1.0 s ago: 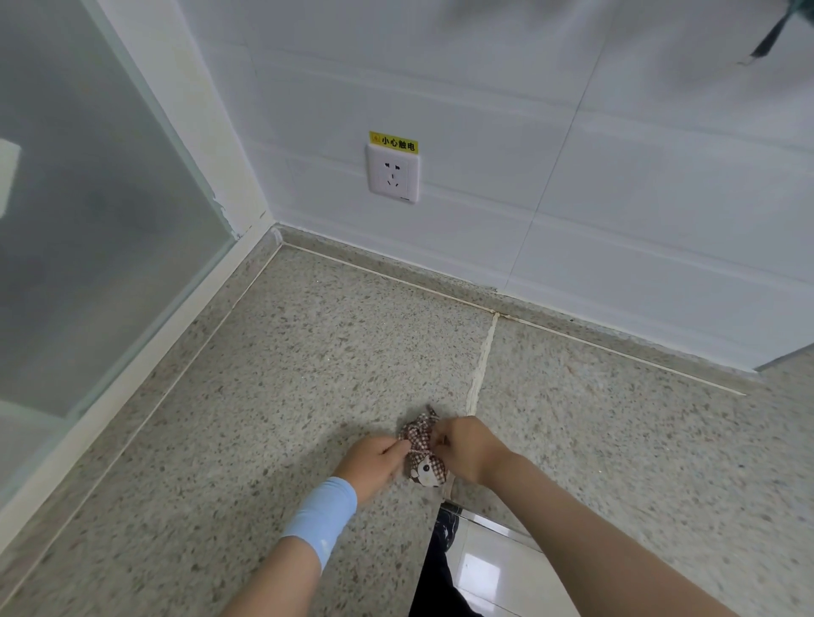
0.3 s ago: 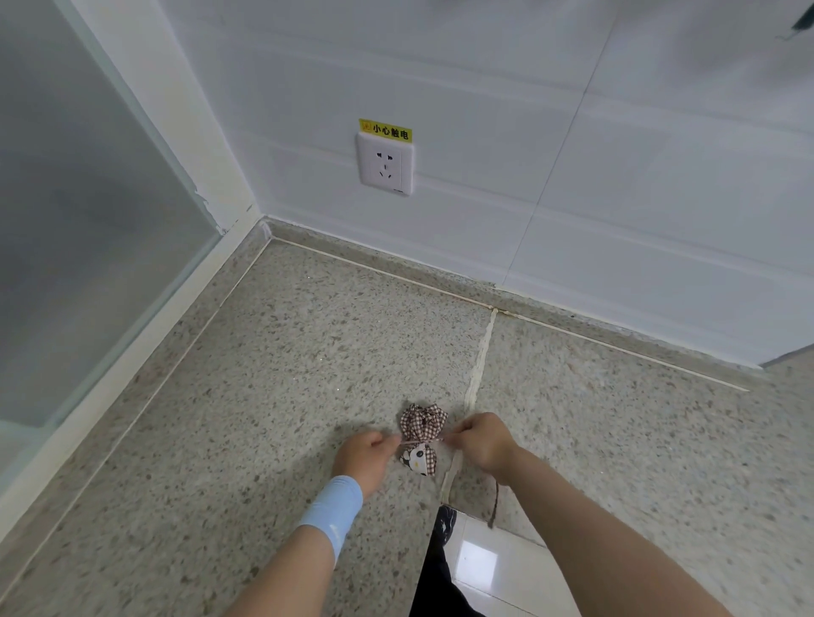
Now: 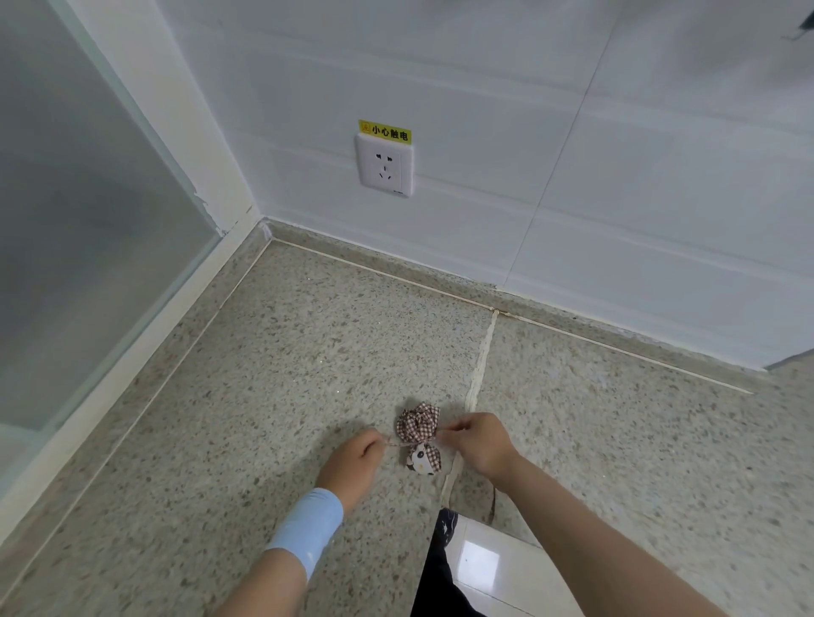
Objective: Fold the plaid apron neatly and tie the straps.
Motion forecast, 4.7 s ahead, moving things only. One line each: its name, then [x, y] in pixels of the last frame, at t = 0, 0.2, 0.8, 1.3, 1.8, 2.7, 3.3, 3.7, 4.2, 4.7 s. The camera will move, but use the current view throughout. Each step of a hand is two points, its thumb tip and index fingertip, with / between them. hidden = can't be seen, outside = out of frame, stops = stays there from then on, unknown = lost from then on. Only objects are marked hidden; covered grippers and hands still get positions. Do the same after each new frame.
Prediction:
red and white plaid apron: [420, 439] [417, 445] [429, 442] [422, 433] [420, 437] [418, 433] [410, 485] [413, 473] [419, 475] [417, 461]
left hand: [381, 439]/[374, 461] [409, 435]/[410, 445] [419, 445]/[424, 457] [411, 429]/[418, 442] [403, 437]/[414, 424] [409, 428]/[414, 442] [414, 457]/[415, 464] [405, 454]/[414, 452] [408, 451]/[411, 458] [397, 459]/[404, 475]
right hand: [438, 436]/[439, 440] [423, 441]/[415, 439] [420, 437]/[422, 441] [443, 428]/[442, 427] [424, 427]/[423, 431] [439, 432]/[437, 437] [418, 446]/[420, 461] [421, 464]/[421, 472] [413, 459]/[406, 450] [443, 462]/[442, 464]

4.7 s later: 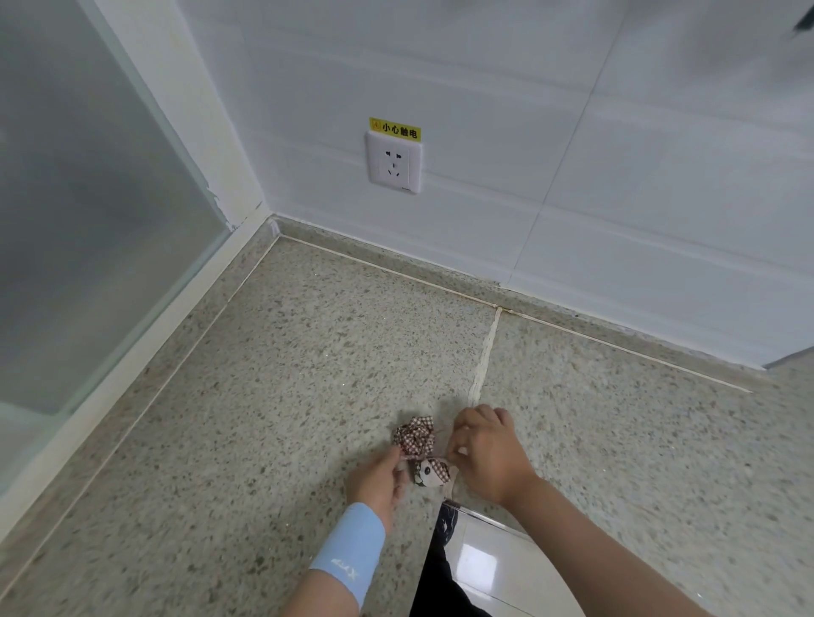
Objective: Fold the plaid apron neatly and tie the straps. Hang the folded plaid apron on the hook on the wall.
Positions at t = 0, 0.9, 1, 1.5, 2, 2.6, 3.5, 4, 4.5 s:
red and white plaid apron: [421, 452] [421, 446] [422, 449] [427, 444] [546, 389] outside outside outside outside
left hand: [401, 450]/[409, 465] [392, 440]/[405, 445] [391, 433]/[407, 442] [425, 463]/[428, 426] [521, 405]/[525, 367] outside unknown
right hand: [446, 452]/[446, 455] [443, 465]/[445, 471] [450, 461]/[448, 466] [434, 436]/[438, 419] [569, 336]/[556, 348] outside unknown

